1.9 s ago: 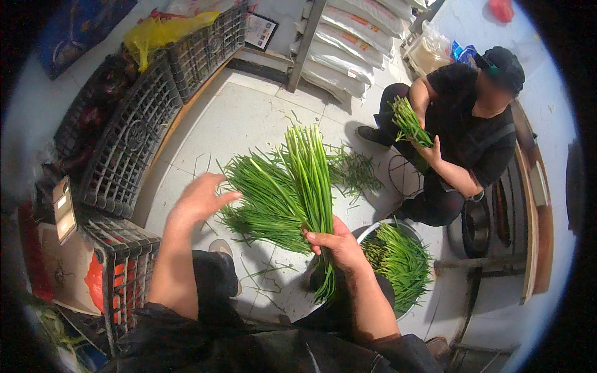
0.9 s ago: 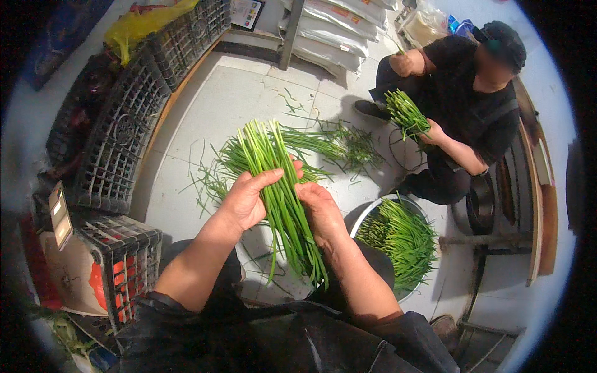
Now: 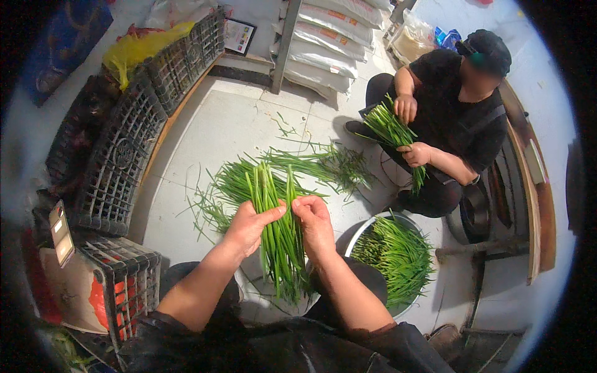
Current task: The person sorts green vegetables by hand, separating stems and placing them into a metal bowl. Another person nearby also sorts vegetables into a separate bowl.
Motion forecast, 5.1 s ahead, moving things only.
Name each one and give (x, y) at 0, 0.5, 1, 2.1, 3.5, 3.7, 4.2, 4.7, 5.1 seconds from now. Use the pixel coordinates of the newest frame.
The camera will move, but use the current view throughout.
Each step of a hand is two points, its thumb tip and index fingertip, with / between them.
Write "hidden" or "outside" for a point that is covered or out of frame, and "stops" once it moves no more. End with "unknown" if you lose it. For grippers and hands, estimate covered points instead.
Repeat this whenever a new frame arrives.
large bunch of green chives: (277, 227) (252, 225) (242, 209) (245, 221) (198, 188) (216, 201) (250, 238) (254, 232) (274, 238)
small bunch of green chives: (292, 207) (310, 221) (299, 241) (288, 234) hidden hidden hidden hidden hidden
small bunch of green chives: hidden hidden hidden hidden hidden hidden (289, 262) (274, 209) (289, 218)
left hand: (283, 209)/(284, 204) (267, 209)/(268, 207) (264, 203)/(265, 189) (281, 198)/(271, 206) (177, 153)/(180, 155) (224, 171)/(224, 173) (257, 194)/(259, 196) (245, 189)/(251, 188) (272, 200)/(284, 191)
right hand: (295, 202)/(298, 202) (324, 189)/(314, 190) (293, 206)/(287, 209) (274, 224)/(277, 217) (296, 228)/(310, 219) (310, 210)/(327, 193) (252, 232)/(252, 227) (257, 213)/(265, 203) (269, 216)/(270, 201)

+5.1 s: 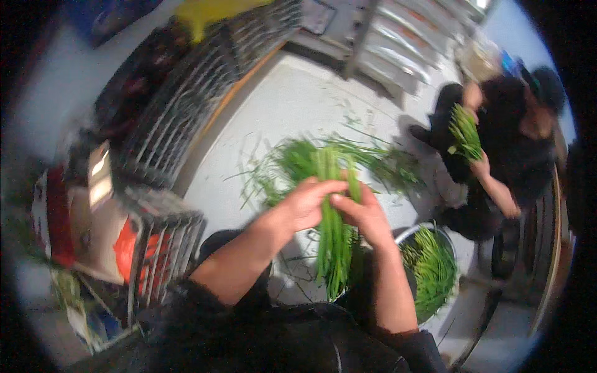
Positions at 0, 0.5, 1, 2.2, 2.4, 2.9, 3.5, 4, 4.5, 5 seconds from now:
large bunch of green chives: (332, 222) (332, 218) (330, 216) (276, 142) (294, 181) (316, 196) (313, 203) (297, 194) (308, 200) (326, 201)
small bunch of green chives: (354, 205) (359, 203) (362, 202) (389, 195) (375, 213) (346, 220) (349, 231) (411, 213) (446, 287) hidden
left hand: (340, 184)/(351, 177) (338, 177)/(350, 177) (344, 177)/(346, 180) (291, 142)/(289, 138) (322, 168)/(320, 162) (342, 180)/(338, 183) (342, 182)/(338, 184) (292, 135)/(297, 146) (310, 165)/(312, 157) (315, 152)/(332, 150)
right hand: (337, 198)/(337, 184) (347, 185)/(347, 183) (347, 190)/(350, 187) (391, 172)/(391, 176) (368, 195)/(371, 196) (333, 203)/(327, 207) (338, 209)/(326, 208) (436, 178)/(429, 181) (431, 282)/(432, 278) (343, 204)/(341, 199)

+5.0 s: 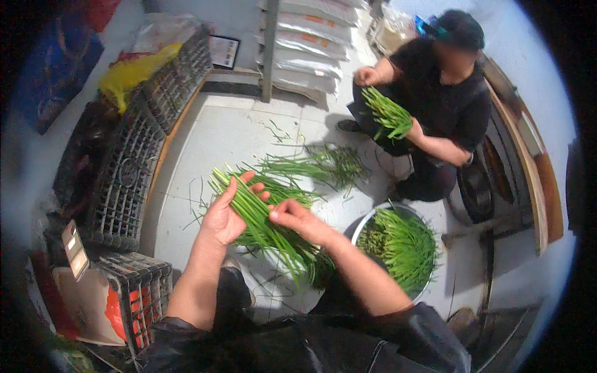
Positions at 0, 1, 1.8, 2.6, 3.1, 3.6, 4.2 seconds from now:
large bunch of green chives: (261, 219) (281, 209) (279, 215) (283, 196) (262, 190) (261, 220) (262, 208)
left hand: (236, 181)/(252, 174) (186, 166)/(193, 166) (223, 176)/(228, 174) (207, 182)/(205, 176) (263, 190)/(259, 177) (243, 179)/(256, 166) (233, 175)/(240, 174)
right hand: (276, 217)/(278, 213) (278, 232)/(278, 227) (278, 225)/(273, 231) (285, 222)/(284, 218) (278, 222)/(283, 209) (263, 214)/(252, 226) (262, 234)/(259, 225)

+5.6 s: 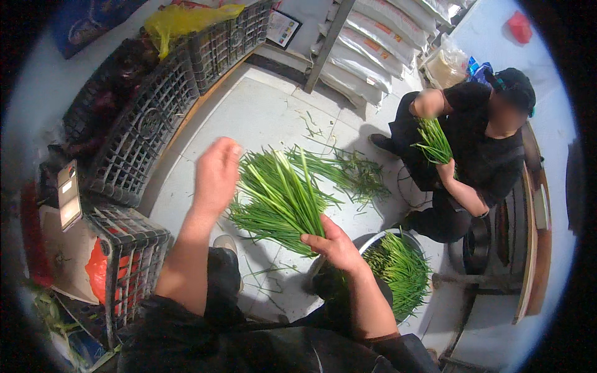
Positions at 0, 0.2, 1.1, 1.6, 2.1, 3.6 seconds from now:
large bunch of green chives: (300, 205) (302, 205) (303, 214) (297, 221) (325, 208) (303, 227)
left hand: (235, 149)/(236, 154) (234, 145)/(233, 135) (260, 161)/(259, 145) (266, 175)/(268, 169) (290, 183)/(311, 185) (317, 218)/(322, 215)
right hand: (303, 237)/(306, 222) (304, 237)/(305, 221) (304, 246)/(302, 230) (305, 253)/(298, 236) (318, 231)/(307, 228) (328, 204)/(333, 203)

